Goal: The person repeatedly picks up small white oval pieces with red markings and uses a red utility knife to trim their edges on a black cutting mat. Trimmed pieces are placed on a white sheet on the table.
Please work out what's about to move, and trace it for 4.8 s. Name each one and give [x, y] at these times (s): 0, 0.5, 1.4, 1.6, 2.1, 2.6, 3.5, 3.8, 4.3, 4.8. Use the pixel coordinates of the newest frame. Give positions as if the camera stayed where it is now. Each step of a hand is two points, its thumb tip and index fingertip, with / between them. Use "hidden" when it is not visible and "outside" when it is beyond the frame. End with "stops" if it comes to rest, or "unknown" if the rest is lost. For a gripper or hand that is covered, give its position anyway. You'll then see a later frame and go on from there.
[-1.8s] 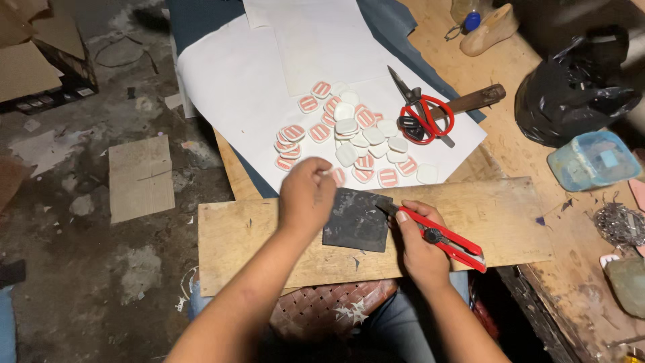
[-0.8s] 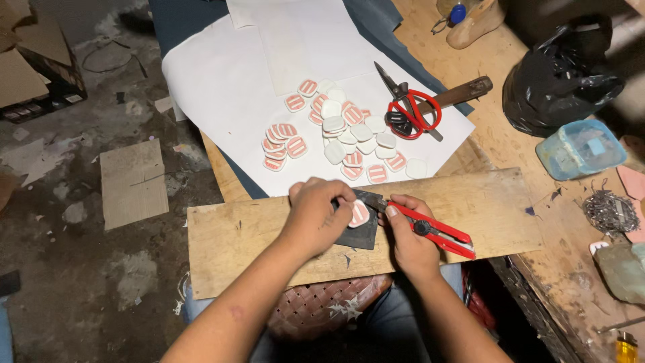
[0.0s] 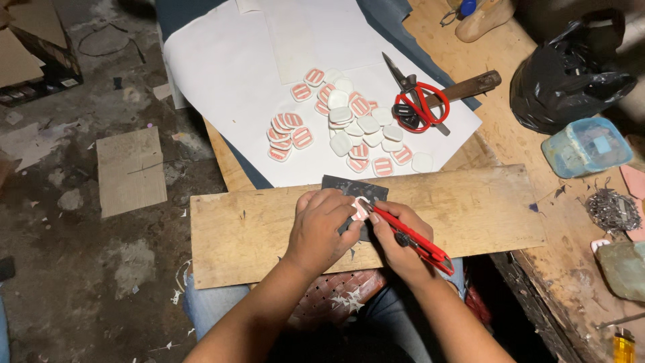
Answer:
red utility knife: [408, 236] [414, 226] [392, 250] [407, 248] [437, 222] [432, 220] [409, 220] [402, 225] [403, 211] [395, 231]
white oval piece with red markings: [360, 208] [360, 208] [362, 207] [363, 208] [306, 155] stops
white oval piece with red markings: [341, 144] [341, 144] [341, 144] [341, 144] [341, 144] [342, 147] [353, 199] stops
left hand: [358, 224]/[355, 211] [358, 222]/[355, 212] [357, 223]/[354, 220] [357, 220]/[355, 215] [304, 153]/[305, 144] [342, 154]/[341, 139] [349, 218]/[346, 206] stops
right hand: [374, 217]/[378, 205] [377, 216]/[380, 208] [366, 231]/[367, 219] [375, 225]/[379, 212] [402, 205]/[404, 194] [400, 205]/[402, 194] [373, 206]/[376, 192] [367, 207]/[371, 194] [367, 204]/[370, 200] [360, 211]/[363, 196]

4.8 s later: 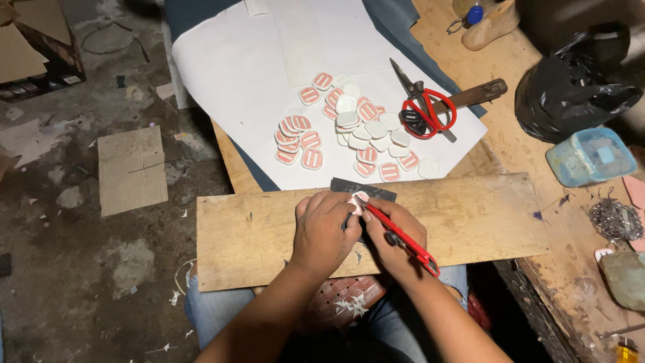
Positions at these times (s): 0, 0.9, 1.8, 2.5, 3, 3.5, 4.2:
red utility knife: [400, 236] [406, 247] [442, 228] [429, 228] [430, 223] [436, 224] [432, 240]
black cutting mat: [362, 212] [362, 212] [362, 212] [362, 212] [362, 212] [372, 229] [367, 228]
white oval piece with red markings: [359, 202] [362, 204] [362, 203] hidden hidden [316, 157] [316, 157]
white oval piece with red markings: [348, 119] [348, 119] [348, 119] [345, 130] [343, 138] [339, 220] [370, 219]
left hand: [355, 219]/[354, 210] [355, 207]/[347, 188] [350, 204]/[348, 194] [352, 131]/[355, 114] [352, 153]/[345, 127] [343, 226]/[339, 212] [366, 237]/[367, 211]
right hand: [366, 215]/[369, 201] [373, 224]/[377, 211] [407, 206]/[412, 193] [404, 207]/[403, 191] [406, 202]/[404, 187] [412, 203]/[409, 188] [414, 218]/[407, 196]

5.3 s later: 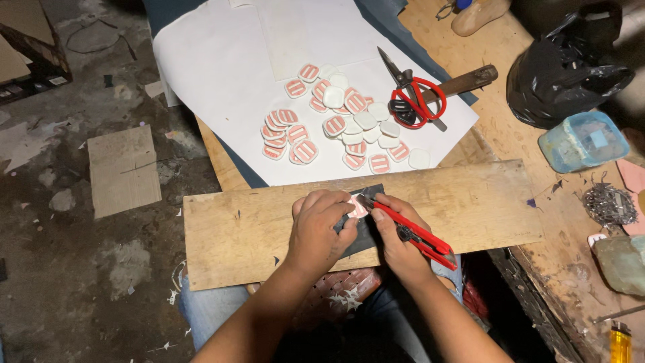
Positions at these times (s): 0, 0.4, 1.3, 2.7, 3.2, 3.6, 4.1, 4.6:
red utility knife: [408, 229] [407, 235] [407, 241] [419, 247] [409, 242] [401, 244] [406, 248] [400, 252]
left hand: [354, 224]/[351, 209] [354, 224]/[352, 210] [355, 220]/[353, 207] [354, 214]/[353, 205] [355, 226]/[346, 205] [355, 226]/[346, 204] [355, 221]/[351, 196] [348, 202]/[339, 187]
right hand: [377, 212]/[379, 198] [375, 214]/[378, 200] [374, 218]/[376, 207] [387, 223]/[388, 209] [376, 223]/[378, 207] [365, 222]/[369, 208] [369, 226]/[375, 212] [368, 231]/[374, 217]

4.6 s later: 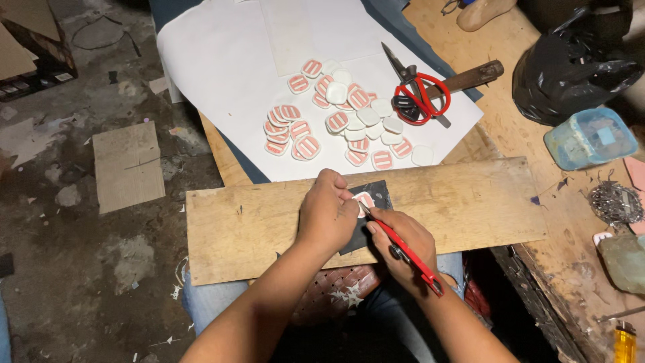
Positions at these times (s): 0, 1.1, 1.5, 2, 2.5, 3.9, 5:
red utility knife: [402, 249] [424, 223] [422, 223] [434, 222] [420, 236] [412, 257] [395, 248]
white oval piece with red markings: [363, 204] hidden hidden hidden [312, 134] stops
white oval piece with red markings: [337, 122] [337, 122] [336, 121] [347, 154] [363, 207] [367, 209] [356, 205]
left hand: [351, 199]/[342, 184] [305, 124]/[308, 115] [336, 134]/[337, 122] [347, 165]/[343, 154] [362, 227]/[358, 210] [356, 211]/[358, 204] [355, 221]/[347, 202]
right hand: [370, 227]/[376, 214] [400, 202]/[392, 192] [397, 205]/[389, 195] [418, 203]/[403, 193] [388, 217]/[391, 200] [379, 231]/[381, 217] [361, 226]/[366, 212]

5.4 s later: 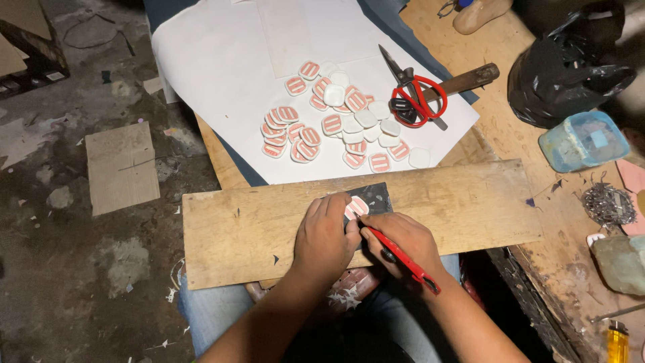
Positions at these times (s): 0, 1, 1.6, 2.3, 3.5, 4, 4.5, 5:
red utility knife: [399, 255] [422, 238] [408, 237] [411, 241] [442, 213] [439, 214] [437, 213] [432, 230]
white oval piece with red markings: [356, 208] [351, 216] [355, 209] [356, 208] [329, 169] [315, 159] [302, 150] [302, 150]
white oval piece with red markings: [332, 124] [332, 124] [332, 124] [332, 124] [332, 124] [334, 124] [361, 203] [358, 205]
left hand: [354, 224]/[348, 199] [348, 235]/[347, 211] [353, 228]/[350, 212] [355, 225]/[346, 205] [327, 176]/[326, 170] [330, 134]/[336, 110] [362, 212]/[359, 194] [353, 222]/[352, 207]
right hand: [365, 234]/[365, 220] [389, 218]/[388, 203] [375, 217]/[378, 203] [376, 219]/[381, 205] [416, 192]/[411, 183] [415, 193]/[409, 183] [415, 192]/[410, 182] [399, 209]/[400, 194]

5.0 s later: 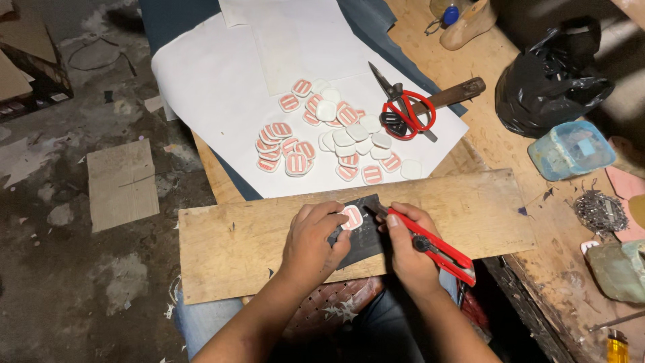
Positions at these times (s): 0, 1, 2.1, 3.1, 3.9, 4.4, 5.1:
red utility knife: [425, 240] [403, 248] [404, 266] [430, 253] [408, 246] [398, 250] [410, 249]
white oval piece with red markings: [351, 217] [351, 216] [355, 217] [348, 231] [351, 221] stops
left hand: [347, 233]/[345, 219] [349, 232]/[348, 222] [352, 232]/[353, 219] [354, 240]/[344, 209] [350, 238]/[346, 220] [351, 238]/[348, 224] [355, 239]/[353, 230]
right hand: [392, 220]/[394, 205] [366, 229]/[369, 219] [370, 241]/[374, 228] [400, 233]/[400, 221] [374, 229]/[376, 216] [364, 231]/[367, 218] [374, 234]/[374, 224]

